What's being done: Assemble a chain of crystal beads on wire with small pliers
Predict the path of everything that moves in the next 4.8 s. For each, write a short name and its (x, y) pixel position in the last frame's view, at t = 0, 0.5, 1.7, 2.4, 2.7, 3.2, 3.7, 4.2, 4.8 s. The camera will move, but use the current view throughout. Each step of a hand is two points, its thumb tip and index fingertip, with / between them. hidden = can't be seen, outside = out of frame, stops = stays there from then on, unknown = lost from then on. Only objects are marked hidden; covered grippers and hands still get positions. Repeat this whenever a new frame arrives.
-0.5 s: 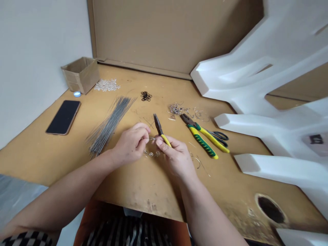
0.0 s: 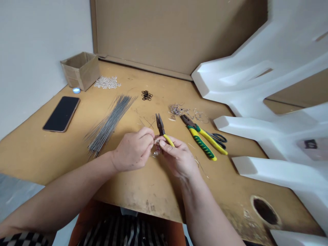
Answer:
crystal bead and wire chain: (156, 149) (156, 146) (146, 154) (154, 150) (152, 152) (153, 150) (147, 151) (144, 154) (145, 158)
left hand: (150, 142)/(152, 147) (149, 141)/(151, 145) (149, 137)/(145, 141) (151, 142)/(150, 138) (151, 141)/(150, 138) (153, 143)/(150, 136) (149, 138)/(147, 138) (149, 140)/(147, 141) (153, 145)/(150, 147)
right hand: (158, 140)/(156, 143) (159, 139)/(155, 139) (151, 141)/(160, 154) (160, 136)/(157, 143) (157, 138)/(156, 146) (157, 136)/(156, 144) (153, 138)/(153, 147) (155, 139)/(153, 147) (153, 142)/(155, 148)

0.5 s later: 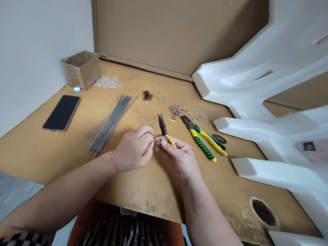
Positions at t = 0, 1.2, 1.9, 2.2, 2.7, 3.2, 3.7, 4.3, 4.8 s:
crystal bead and wire chain: (156, 146) (147, 154) (155, 151) (153, 152) (154, 150) (148, 151) (145, 154) (146, 158) (155, 158)
left hand: (150, 141)/(152, 145) (149, 137)/(145, 141) (151, 142)/(151, 138) (152, 141)/(150, 138) (154, 143)/(150, 136) (150, 138)/(148, 138) (150, 140)/(148, 141) (154, 145)/(150, 147) (160, 151)/(156, 150)
right hand: (160, 139)/(156, 140) (152, 141)/(161, 154) (160, 137)/(157, 143) (157, 139)/(156, 146) (157, 136)/(157, 144) (154, 138)/(153, 147) (156, 139)/(153, 147) (153, 143)/(155, 148) (161, 143)/(164, 150)

